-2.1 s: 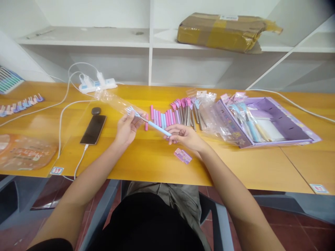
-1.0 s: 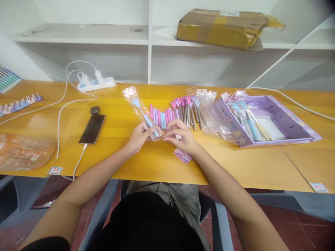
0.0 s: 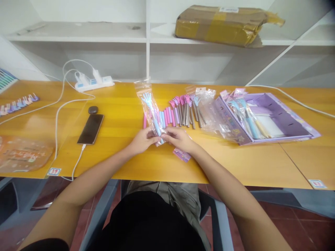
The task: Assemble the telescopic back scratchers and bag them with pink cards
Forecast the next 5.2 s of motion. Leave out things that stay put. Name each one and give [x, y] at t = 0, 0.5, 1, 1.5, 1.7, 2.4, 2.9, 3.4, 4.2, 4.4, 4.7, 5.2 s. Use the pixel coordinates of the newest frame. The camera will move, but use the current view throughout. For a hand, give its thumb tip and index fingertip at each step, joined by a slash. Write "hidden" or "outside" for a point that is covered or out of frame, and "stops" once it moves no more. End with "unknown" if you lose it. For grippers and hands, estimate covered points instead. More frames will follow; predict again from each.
blue back scratcher: [154, 117] [164, 129] [158, 156] [156, 160] [157, 162] [155, 170] [155, 175] [156, 180] [157, 182] stops
clear plastic bag: [151, 113] [165, 124] [159, 156] [156, 161] [157, 163] [155, 170] [155, 174] [156, 178] stops
pink label card: hidden hidden hidden [173, 133] [173, 133] [172, 132] [167, 132] [165, 129] [162, 134] [162, 135] [161, 137] [160, 139]
left hand: [163, 139]/[162, 131] [165, 151]/[165, 147] [158, 129]/[157, 124] [157, 131]/[157, 129] [157, 130]/[157, 131] [156, 125]/[150, 136] [159, 130]/[157, 136] [163, 137]/[161, 138] [165, 142]/[164, 136] [165, 142]/[163, 137] [163, 137]/[163, 135] [157, 133]/[161, 132]
right hand: [161, 136]/[166, 138] [167, 128]/[168, 131] [158, 149]/[161, 149] [176, 122]/[174, 130] [177, 128]/[178, 129] [177, 138]/[181, 133] [167, 133]/[178, 130] [164, 132]/[172, 127] [163, 137]/[161, 131] [162, 139]/[160, 130] [163, 140]/[160, 131] [163, 140]/[159, 133]

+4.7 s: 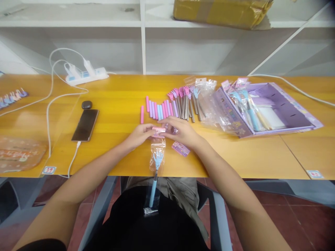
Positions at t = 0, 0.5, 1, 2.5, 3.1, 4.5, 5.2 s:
blue back scratcher: [155, 178] [155, 179] [154, 179] [153, 177] [156, 168] [161, 155] [167, 119]
clear plastic bag: [155, 174] [155, 174] [154, 174] [153, 171] [156, 164] [161, 151] [167, 107]
pink label card: [159, 132] [157, 134] [155, 137] [154, 136] [157, 129] [163, 122] [175, 70]
left hand: [160, 132]/[160, 130] [154, 128]/[158, 126] [153, 128]/[158, 125] [151, 123]/[155, 121] [155, 123]/[153, 128] [163, 135]/[159, 130] [154, 125]/[153, 121]
right hand: [160, 135]/[157, 125] [160, 135]/[156, 128] [160, 134]/[155, 128] [154, 150]/[149, 126] [156, 140]/[153, 129] [161, 120]/[160, 126] [159, 134]/[162, 135]

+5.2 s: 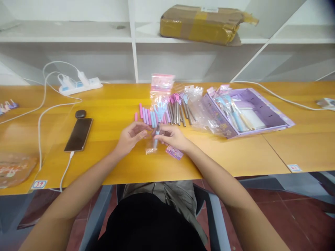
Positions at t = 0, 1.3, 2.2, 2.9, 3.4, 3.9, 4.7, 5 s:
blue back scratcher: [159, 125] [233, 115] [242, 114] stops
clear plastic bag: [159, 115] [231, 110] [240, 111] stops
pink label card: [162, 82] [222, 90] [233, 91] stops
pink handle grip: [136, 118] [136, 118] [136, 122] [149, 128] [148, 128] stops
telescopic rod with pink claw: hidden hidden hidden [181, 115] [181, 118] [179, 120] [174, 118] [173, 123]
left hand: [148, 131]/[147, 127] [136, 127]/[140, 124] [136, 127]/[136, 128] [146, 130]/[150, 128] [147, 130]/[150, 128] [146, 132]/[150, 129] [146, 132]/[150, 128] [146, 133]/[149, 131]
right hand: [153, 140]/[156, 140] [236, 100]/[232, 104] [177, 113]/[181, 114] [169, 112]/[169, 119] [166, 115]/[160, 125] [163, 117]/[154, 126] [177, 111]/[161, 116] [204, 97]/[179, 105]

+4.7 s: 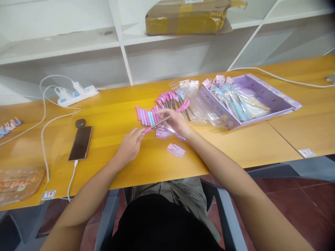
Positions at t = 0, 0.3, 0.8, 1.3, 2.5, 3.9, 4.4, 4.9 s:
pink handle grip: [146, 131] [146, 133] [141, 137] [143, 140] [142, 136] [83, 142] [99, 152] [102, 151]
telescopic rod with pink claw: [170, 116] [170, 122] [164, 129] [161, 134] [160, 128] [169, 127] [179, 141] [179, 141]
left hand: [144, 134]/[148, 130] [144, 135]/[147, 133] [143, 137]/[145, 136] [147, 140]/[148, 140] [149, 136]/[148, 136] [93, 144]/[95, 140] [101, 156]/[102, 151] [101, 155]/[104, 151]
right hand: [171, 110]/[157, 117] [197, 92]/[174, 103] [175, 105]/[165, 123] [167, 112]/[158, 130] [173, 105]/[163, 116] [247, 114]/[243, 117] [254, 130]/[253, 131] [247, 133]/[246, 134]

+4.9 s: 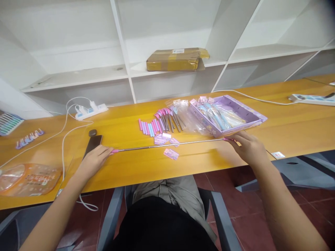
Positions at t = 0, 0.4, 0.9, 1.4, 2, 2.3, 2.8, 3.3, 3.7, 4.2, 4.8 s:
pink handle grip: [114, 151] [146, 146] [148, 149] [144, 146] [113, 150] [116, 151] [118, 151] [121, 163] [148, 162] [148, 164] [104, 147]
telescopic rod with pink claw: [173, 144] [166, 141] [159, 147] [159, 145] [173, 143] [174, 146] [175, 145] [178, 151] [160, 160] [160, 163] [171, 142]
left hand: [112, 155]/[114, 152] [143, 149]/[146, 148] [149, 153]/[150, 150] [138, 149]/[143, 146] [110, 154]/[114, 150] [113, 154]/[117, 151] [114, 154]/[120, 152] [118, 163]/[125, 161] [147, 165]/[151, 161] [148, 167]/[148, 164] [113, 148]/[113, 147]
right hand: [226, 139]/[227, 140] [188, 137]/[182, 137] [167, 147]/[164, 146] [170, 143]/[171, 144] [223, 137]/[226, 138] [224, 140]/[228, 143] [224, 139]/[227, 141] [223, 138]/[225, 139] [164, 158]/[163, 159] [166, 162]/[166, 164] [228, 138]/[228, 142]

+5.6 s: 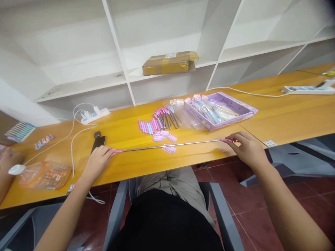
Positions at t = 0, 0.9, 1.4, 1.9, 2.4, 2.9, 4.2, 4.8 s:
pink handle grip: [116, 151] [141, 136] [142, 137] [148, 132] [156, 127] hidden [149, 134] [146, 134]
telescopic rod with pink claw: [174, 145] [151, 129] [149, 124] [150, 121] [164, 115] [149, 133] [135, 129] [139, 127]
clear plastic bag: hidden [179, 107] [180, 109] [135, 121] [134, 125] [120, 126] [124, 124] [142, 129]
left hand: [114, 154]/[115, 153] [143, 135]/[144, 136] [144, 136]/[144, 133] unknown
right hand: [224, 139]/[227, 140] [176, 112]/[180, 113] [182, 113]/[181, 114] [151, 129]/[152, 132] [159, 120]/[157, 123] [153, 135]/[153, 139] [156, 139]/[153, 135] [149, 142]/[148, 132]

